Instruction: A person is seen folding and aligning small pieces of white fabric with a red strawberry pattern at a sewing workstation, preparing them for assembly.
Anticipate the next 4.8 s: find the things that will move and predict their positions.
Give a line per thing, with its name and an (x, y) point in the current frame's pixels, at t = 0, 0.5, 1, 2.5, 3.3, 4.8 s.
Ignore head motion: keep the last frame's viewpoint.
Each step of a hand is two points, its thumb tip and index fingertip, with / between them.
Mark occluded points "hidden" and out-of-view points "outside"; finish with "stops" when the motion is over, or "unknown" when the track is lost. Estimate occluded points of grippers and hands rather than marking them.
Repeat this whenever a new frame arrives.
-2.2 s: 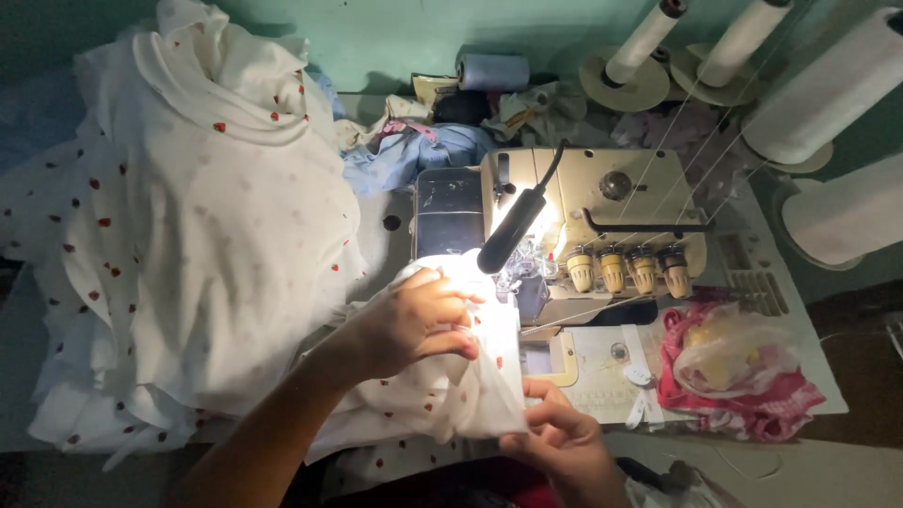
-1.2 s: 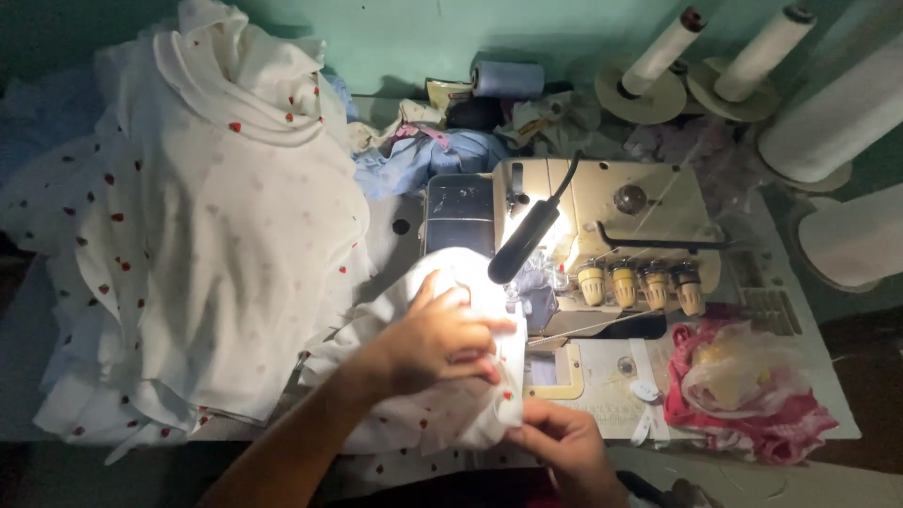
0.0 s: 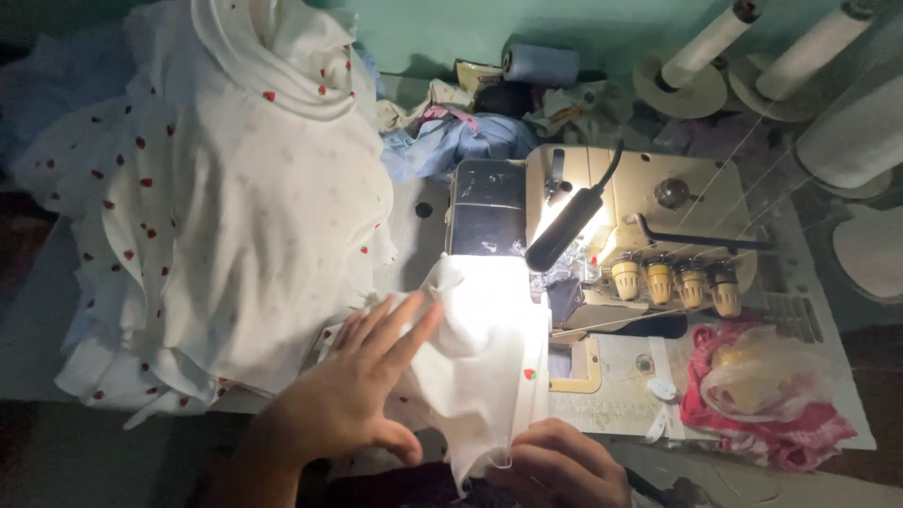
white strawberry-print garment: (459, 364) (477, 372) (477, 347) (437, 343) (414, 400) (466, 302)
left hand: (420, 469)/(437, 311) (387, 376)/(394, 371) (395, 331)/(405, 312) (438, 244)/(438, 251) (339, 444)/(344, 441) (472, 274)/(455, 261)
right hand: (480, 472)/(499, 457) (625, 494)/(590, 495) (543, 446)/(554, 453) (571, 349)/(551, 341) (458, 449)/(456, 438) (547, 364)/(543, 365)

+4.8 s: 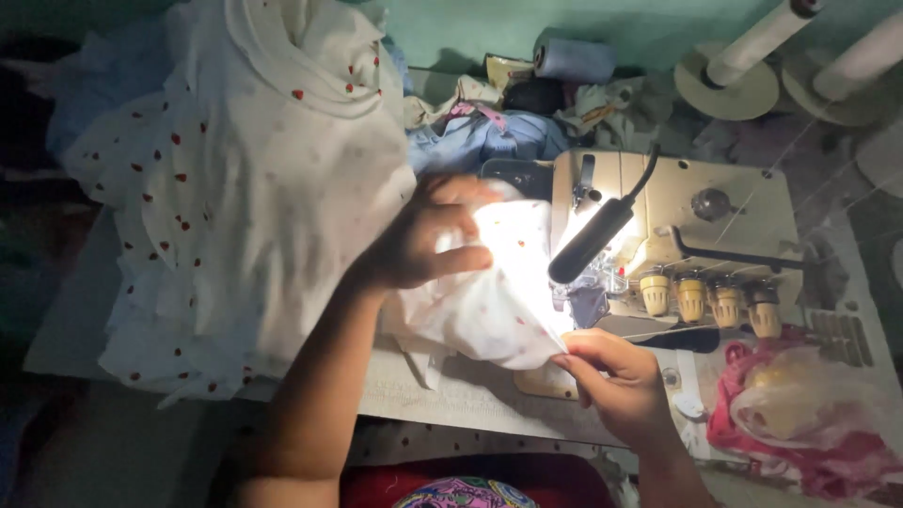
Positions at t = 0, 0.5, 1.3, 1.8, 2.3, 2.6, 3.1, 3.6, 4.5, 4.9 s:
white strawberry-print garment: (480, 294) (476, 335) (470, 292) (469, 321) (469, 311) (467, 280) (471, 307) (465, 288) (468, 294) (455, 278)
left hand: (486, 266)/(470, 252) (505, 407)/(518, 388) (512, 289)/(532, 279) (540, 484)/(505, 455) (515, 356)/(519, 359) (506, 311)/(522, 316) (525, 365)/(531, 361) (523, 355)/(539, 345) (530, 355)/(533, 353) (486, 321)/(493, 319)
right hand: (559, 359)/(555, 360) outside/(519, 498) (566, 417)/(553, 402) (549, 417)/(542, 407) (565, 417)/(547, 413) (572, 356)/(553, 349) (565, 394)/(554, 396) (556, 377)/(548, 369) (561, 375)/(550, 366) (573, 383)/(557, 394)

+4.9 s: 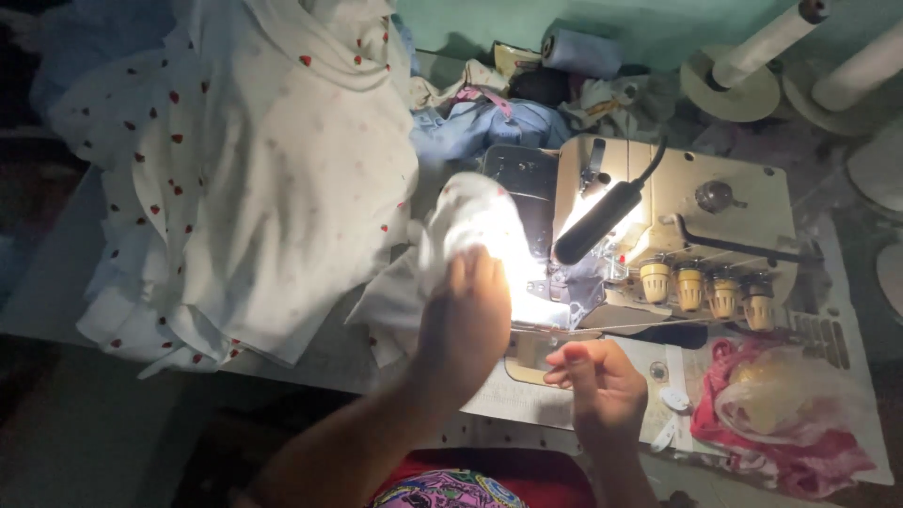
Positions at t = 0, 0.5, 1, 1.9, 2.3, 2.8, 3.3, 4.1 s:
white strawberry-print garment: (451, 254) (492, 378) (334, 172) stops
strawberry-print fabric strip: hidden hidden hidden (462, 460) (457, 459) outside outside (547, 386)
left hand: (486, 286)/(493, 286) (485, 380)/(496, 361) (381, 306)/(369, 310) (318, 445)/(313, 439) (289, 442)/(284, 435) (270, 451)/(260, 436) outside (512, 371)/(509, 373)
right hand: (571, 349)/(553, 362) (603, 358)/(622, 345) (596, 466)/(601, 482) outside (640, 507)/(644, 502) outside outside/(471, 498) (610, 390)/(596, 385)

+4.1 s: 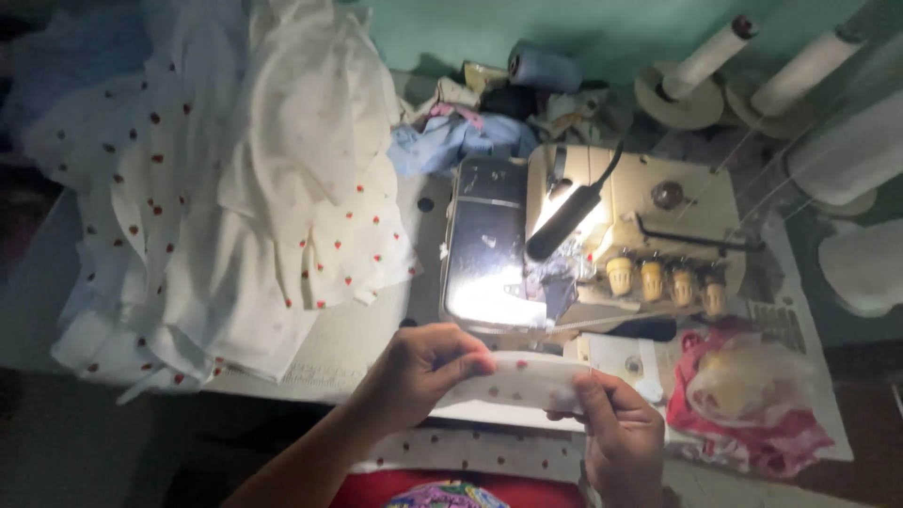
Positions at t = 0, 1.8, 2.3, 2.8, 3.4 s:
strawberry-print fabric strip: (525, 381) (600, 344) hidden hidden hidden
left hand: (491, 366)/(489, 369) (470, 381)/(469, 375) unknown
right hand: (584, 382)/(572, 379) (608, 341)/(613, 361) outside outside outside

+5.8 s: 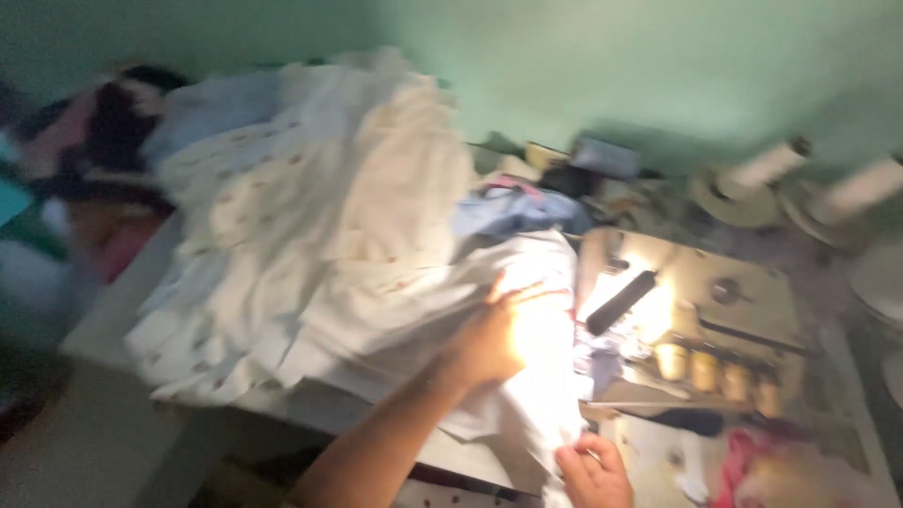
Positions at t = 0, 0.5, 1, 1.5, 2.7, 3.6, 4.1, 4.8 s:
strawberry-print fabric strip: hidden (587, 471) (533, 506) (570, 495) (559, 499) (554, 421) (563, 407) (560, 372)
white strawberry-print garment: (480, 346) (471, 304) (484, 361) (469, 378) (469, 378) (475, 396) (454, 368) (475, 368)
left hand: (526, 342)/(562, 314) (524, 341)/(529, 341) (423, 354)/(430, 352) outside/(554, 496) (521, 482)/(510, 472) (586, 361)/(576, 346) (560, 317)/(573, 311) (514, 340)/(541, 344)
right hand: (560, 453)/(573, 451) (592, 421)/(599, 412) (525, 475)/(522, 469) (594, 506)/(620, 482) outside (569, 441)/(568, 434) (589, 436)/(611, 438) (568, 408)/(604, 411)

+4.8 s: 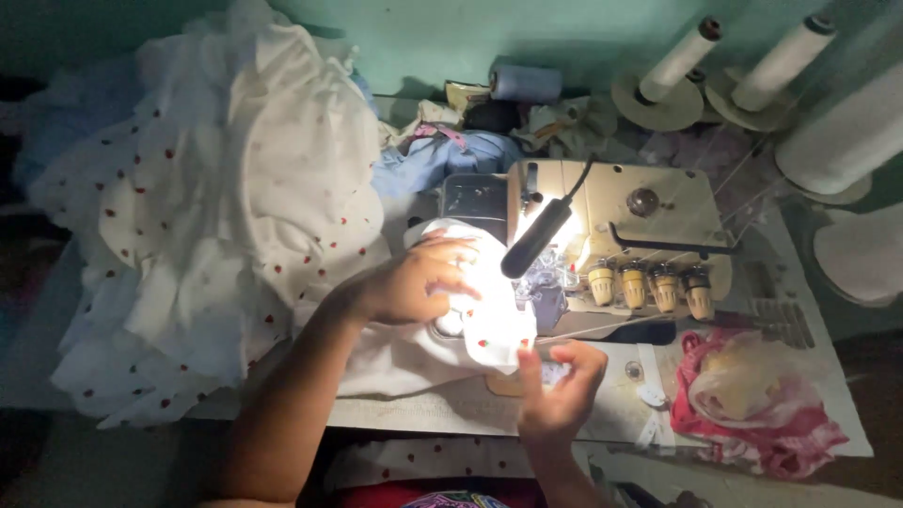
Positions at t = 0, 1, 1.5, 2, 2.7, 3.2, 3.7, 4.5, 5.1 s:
strawberry-print fabric strip: (501, 322) (504, 397) (514, 386) (524, 377) (516, 411) (498, 395) (489, 373) (514, 382) (522, 363)
white strawberry-print garment: (416, 332) (384, 348) (442, 331) (426, 402) (466, 385) (463, 410) (453, 385) (431, 359) (443, 349)
left hand: (451, 298)/(480, 297) (470, 500)/(489, 506) (417, 298)/(420, 279) (435, 392)/(439, 399) (500, 476)/(542, 458) outside/(419, 507) outside (493, 402)/(484, 386) (503, 394)/(493, 377)
right hand: (513, 356)/(546, 353) outside unknown

